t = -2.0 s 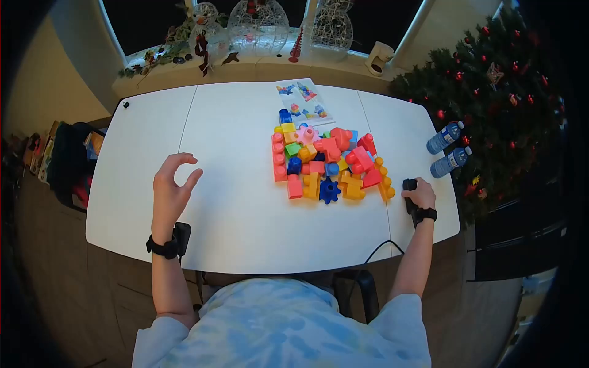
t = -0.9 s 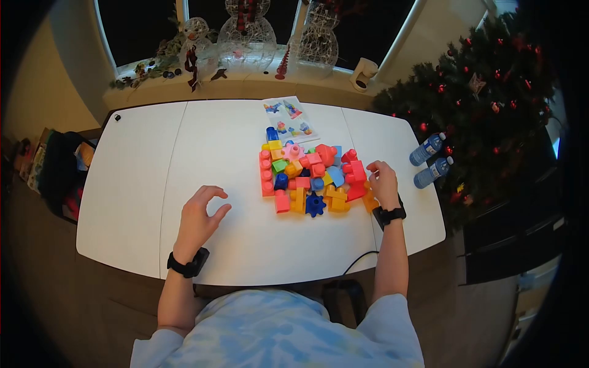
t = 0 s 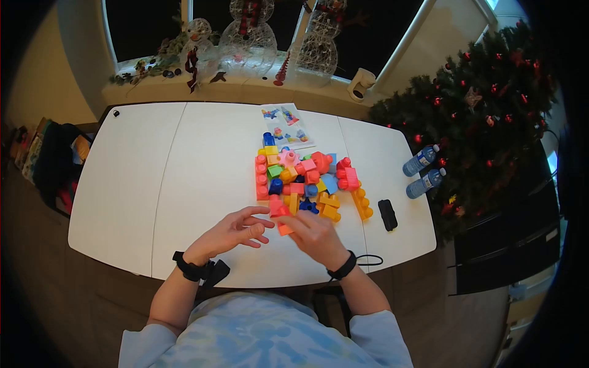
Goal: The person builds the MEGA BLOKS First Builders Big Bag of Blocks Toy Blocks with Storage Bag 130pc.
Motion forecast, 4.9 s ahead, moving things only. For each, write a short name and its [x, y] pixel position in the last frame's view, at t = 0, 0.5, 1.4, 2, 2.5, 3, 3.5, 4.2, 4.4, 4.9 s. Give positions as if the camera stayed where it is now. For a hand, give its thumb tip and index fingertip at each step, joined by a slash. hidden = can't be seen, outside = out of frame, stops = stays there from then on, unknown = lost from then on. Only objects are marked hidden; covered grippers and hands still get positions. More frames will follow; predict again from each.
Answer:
red two-stud block: [284, 224] [216, 211] [200, 206] [199, 206] [200, 207] [198, 209] [199, 210] [192, 212] stops
red two-stud block: [348, 178] [345, 173] [232, 203] [217, 204] [213, 210] stops
red two-stud block: [343, 165] [343, 165] [343, 165] [343, 165] [343, 165] [346, 162] [242, 208] [235, 208] stops
left hand: [264, 223]/[270, 212] [224, 206]/[225, 199] [212, 215]/[208, 196] [213, 212]/[208, 197] [211, 214]/[206, 199] [210, 216]/[205, 203] [210, 218]/[205, 205] [200, 218]/[194, 187] [186, 225]/[182, 192] [189, 226]/[187, 198]
right hand: [290, 228]/[284, 217] [338, 177]/[341, 157] [230, 210]/[226, 186] [217, 209]/[214, 174] [351, 167]/[357, 152] [343, 166]/[348, 156] [244, 212]/[239, 195] [258, 200]/[265, 164] [356, 176]/[368, 161] [359, 206]/[370, 194]

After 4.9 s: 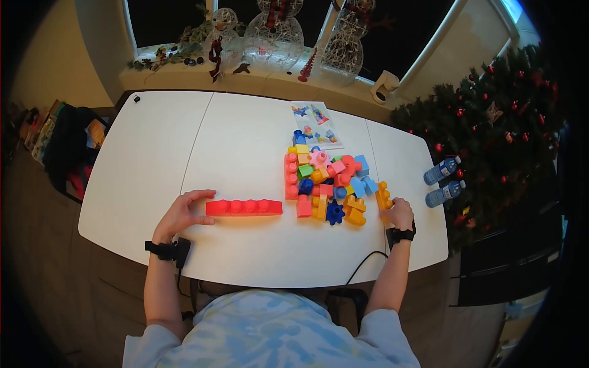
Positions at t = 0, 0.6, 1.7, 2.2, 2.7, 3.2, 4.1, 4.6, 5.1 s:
long pink four-stud block: [291, 177] [290, 165] [240, 202] [242, 206] [243, 208] [243, 209] [246, 216] stops
long orange four-stud block: [384, 198] [380, 204] [380, 204] [380, 204] [380, 204] [381, 205] [245, 196] [245, 203] [245, 203]
left hand: [214, 222]/[213, 193] [216, 218]/[216, 196] [218, 216]/[216, 198] [223, 211]/[222, 195] [224, 211]/[223, 197] [224, 214]/[223, 198] [225, 225]/[215, 177] [229, 225]/[225, 192] [229, 223]/[225, 193]
right hand: [382, 211]/[393, 200] [284, 182]/[289, 168] [265, 203]/[257, 194] [265, 206]/[257, 198] [265, 213]/[262, 197] [384, 194]/[396, 183] [259, 203]/[254, 189] [262, 202]/[255, 193] [352, 161]/[350, 151]

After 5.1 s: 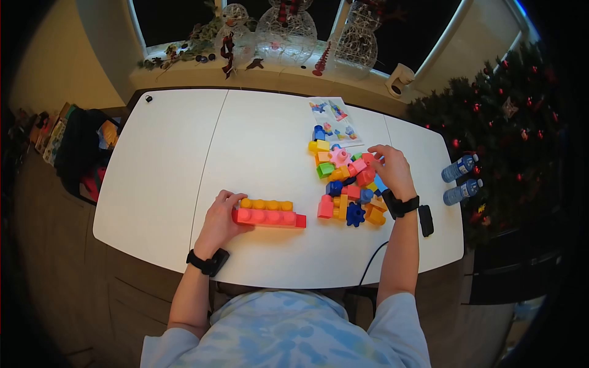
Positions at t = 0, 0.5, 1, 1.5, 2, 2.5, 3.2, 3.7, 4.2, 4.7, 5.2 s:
small pink block: [365, 177] [365, 176] [259, 191] [247, 200] stops
small pink block: [357, 167] [357, 167] [357, 167] [357, 167] [357, 167] [360, 164] [326, 163] [261, 201] stops
right hand: [374, 160]/[371, 149] [369, 172]/[372, 165] [266, 189]/[263, 179] [250, 195]/[248, 193] [251, 187]/[244, 178] [368, 162]/[358, 150] [319, 170]/[323, 153] [259, 202]/[255, 191] [259, 199]/[261, 193] [321, 156]/[322, 141] [351, 176]/[347, 166]

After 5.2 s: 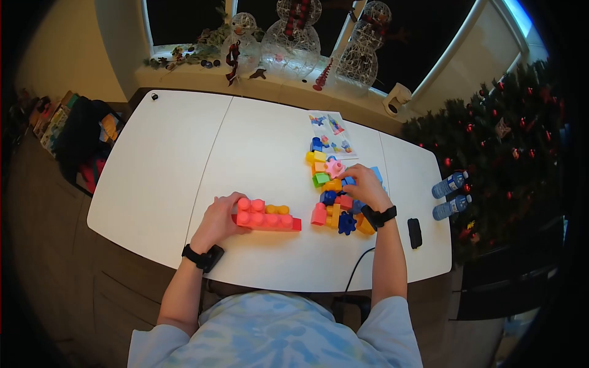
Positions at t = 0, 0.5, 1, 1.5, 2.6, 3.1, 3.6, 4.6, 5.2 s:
small pink block: [345, 201] [350, 194] [273, 200] [271, 205] stops
small pink block: [318, 214] [318, 214] [318, 214] [318, 214] [313, 218] [310, 222] [284, 207] stops
orange two-stud block: [332, 185] [332, 185] [332, 185] [332, 185] [332, 185] [332, 185] [332, 184] [331, 181] [311, 178]
right hand: [345, 186]/[342, 177] [349, 197]/[349, 183] [274, 204]/[274, 192] [271, 205]/[273, 199] [312, 218]/[312, 207] [311, 225]/[308, 214] [285, 206]/[282, 194] [324, 178]/[328, 166] [313, 181]/[321, 169]

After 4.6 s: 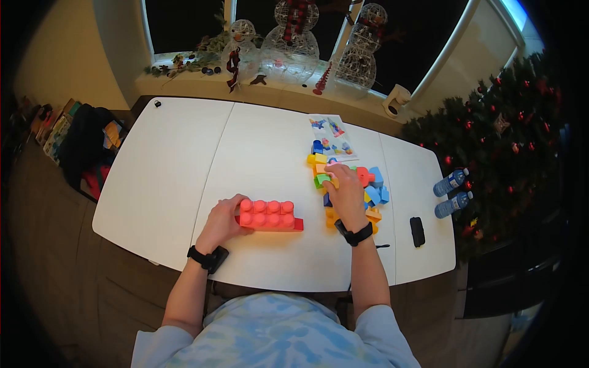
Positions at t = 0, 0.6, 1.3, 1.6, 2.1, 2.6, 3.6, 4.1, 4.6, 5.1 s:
long pink four-stud block: [267, 222] [267, 222] [253, 220] [248, 219] [248, 219] [246, 219] [273, 220] [263, 225] [260, 227] [266, 226]
orange two-stud block: [332, 181] [313, 179] [260, 210] stops
orange two-stud block: [330, 217] [330, 217] [330, 217] [330, 217] [330, 217] [330, 217] [325, 214] [275, 206] [276, 209] [274, 211]
right hand: [325, 178]/[328, 167] [314, 181]/[322, 170] [252, 223]/[260, 192] [255, 225]/[252, 192] [257, 223]/[258, 197] [254, 223]/[255, 197] [326, 214]/[319, 195] [270, 219]/[271, 189] [268, 223]/[270, 195] [278, 226]/[283, 185]

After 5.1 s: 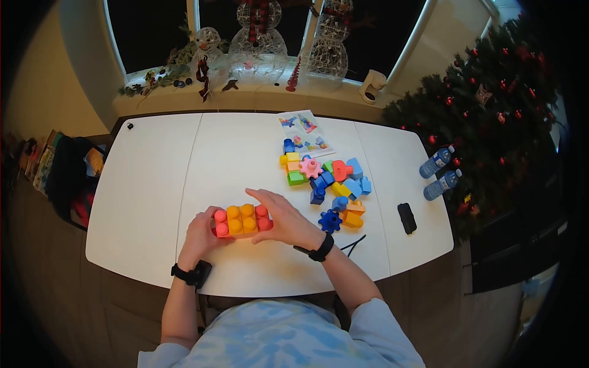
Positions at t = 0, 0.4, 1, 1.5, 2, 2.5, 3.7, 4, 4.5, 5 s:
small orange block: [352, 220] [352, 218] [237, 200] [216, 214] stops
small orange block: [294, 167] [294, 167] [294, 167] [294, 167] [294, 167] [294, 167] [294, 169] [294, 168] [261, 202] [259, 207]
right hand: [252, 235]/[250, 193] [355, 225]/[359, 214] [244, 205]/[242, 188] [219, 217]/[216, 209] [225, 212]/[217, 191] [351, 137]/[357, 118] [302, 166]/[298, 163] [302, 168]/[298, 161] [266, 204]/[259, 193] [265, 206]/[260, 200]

